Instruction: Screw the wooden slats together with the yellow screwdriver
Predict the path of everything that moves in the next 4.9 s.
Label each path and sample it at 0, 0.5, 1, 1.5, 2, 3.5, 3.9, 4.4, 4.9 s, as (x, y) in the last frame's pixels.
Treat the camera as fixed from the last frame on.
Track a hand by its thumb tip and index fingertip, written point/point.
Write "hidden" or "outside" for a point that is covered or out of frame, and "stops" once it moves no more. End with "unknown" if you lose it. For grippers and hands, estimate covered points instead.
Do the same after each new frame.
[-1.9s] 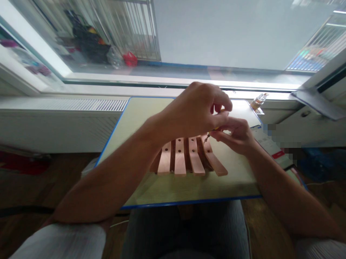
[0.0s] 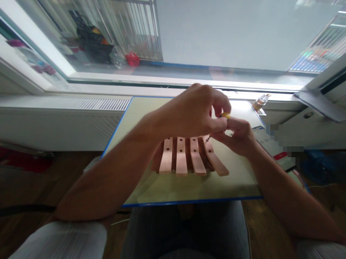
left hand: (227, 122)/(227, 123) (222, 120)/(226, 121) (229, 125)/(229, 119) (220, 122)/(228, 125) (228, 123)/(224, 119) (223, 123)/(236, 126) (229, 121)/(224, 118) (222, 119)/(230, 121) (230, 121)/(225, 117)

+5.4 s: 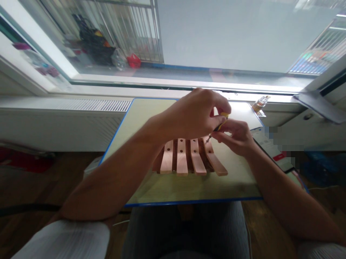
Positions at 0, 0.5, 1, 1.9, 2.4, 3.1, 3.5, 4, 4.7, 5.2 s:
left hand: (220, 118)/(228, 120) (229, 124)/(227, 119) (223, 119)/(226, 119) (229, 124)/(224, 118) (219, 119)/(226, 121) (228, 122)/(222, 120) (220, 120)/(225, 122) (225, 125)/(225, 125) (222, 124)/(224, 124) (221, 123)/(223, 124)
right hand: (210, 135)/(212, 134) (208, 135)/(217, 133) (212, 134)/(212, 134) (207, 135)/(217, 132) (212, 132)/(212, 133) (207, 135)/(219, 134) (211, 134)/(212, 132) (209, 137)/(216, 132) (212, 151)/(209, 149) (213, 148)/(213, 147)

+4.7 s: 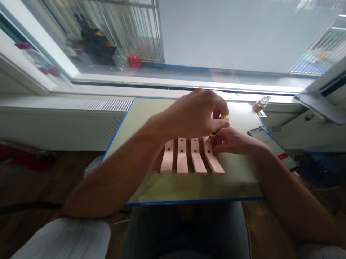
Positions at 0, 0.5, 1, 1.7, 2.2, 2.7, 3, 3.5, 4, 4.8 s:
left hand: (223, 124)/(224, 124) (222, 123)/(224, 124) (222, 122)/(224, 125) (220, 120)/(230, 127) (229, 123)/(220, 117) (220, 123)/(222, 121) (218, 124)/(228, 122) (225, 120)/(219, 115) (216, 119)/(227, 122) unknown
right hand: (212, 151)/(210, 149) (213, 149)/(214, 147) (214, 135)/(218, 131) (217, 132)/(217, 133) (209, 131)/(217, 133) (208, 131)/(213, 135) (211, 130)/(216, 138) (208, 131)/(218, 132) (211, 131)/(216, 138) (211, 133)/(214, 135)

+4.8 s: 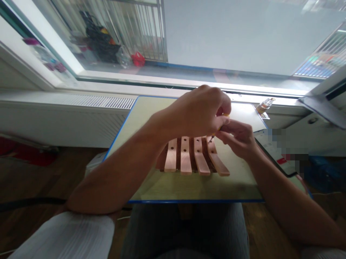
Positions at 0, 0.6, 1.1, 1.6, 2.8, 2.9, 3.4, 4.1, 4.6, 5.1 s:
right hand: (215, 134)/(217, 135) (213, 145)/(212, 137) (211, 142)/(210, 138) (213, 140)/(212, 135) (212, 129)/(221, 132) (212, 130)/(219, 134) (215, 130)/(218, 135) (211, 132)/(222, 132) (216, 130)/(219, 135) (210, 132)/(220, 133)

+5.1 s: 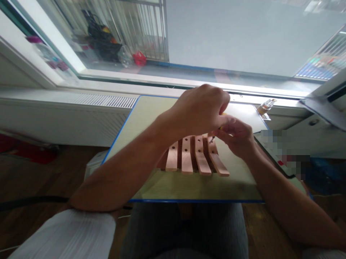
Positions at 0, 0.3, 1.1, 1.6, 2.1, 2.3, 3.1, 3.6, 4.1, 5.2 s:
left hand: (227, 119)/(220, 116) (222, 119)/(222, 119) (229, 120)/(222, 116) (225, 118)/(219, 117) (225, 120)/(217, 118) (225, 120)/(217, 118) (224, 120)/(217, 117) (223, 119)/(217, 117) (221, 119)/(220, 120) (219, 123)/(231, 124)
right hand: (211, 132)/(221, 133) (213, 132)/(217, 131) (214, 133)/(222, 135) (214, 134)/(219, 131) (215, 147)/(217, 144) (213, 149)/(215, 147) (215, 142)/(214, 142) (211, 140)/(213, 140) (214, 143)/(213, 144) (219, 127)/(221, 132)

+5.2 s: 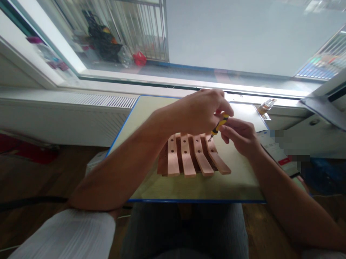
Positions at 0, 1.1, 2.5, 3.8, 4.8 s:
left hand: (219, 122)/(231, 124) (220, 120)/(226, 121) (225, 121)/(221, 116) (220, 121)/(223, 119) (220, 121)/(223, 120)
right hand: (219, 127)/(221, 132) (213, 131)/(218, 132) (211, 133)/(219, 130) (214, 133)/(214, 132) (215, 132)/(216, 132)

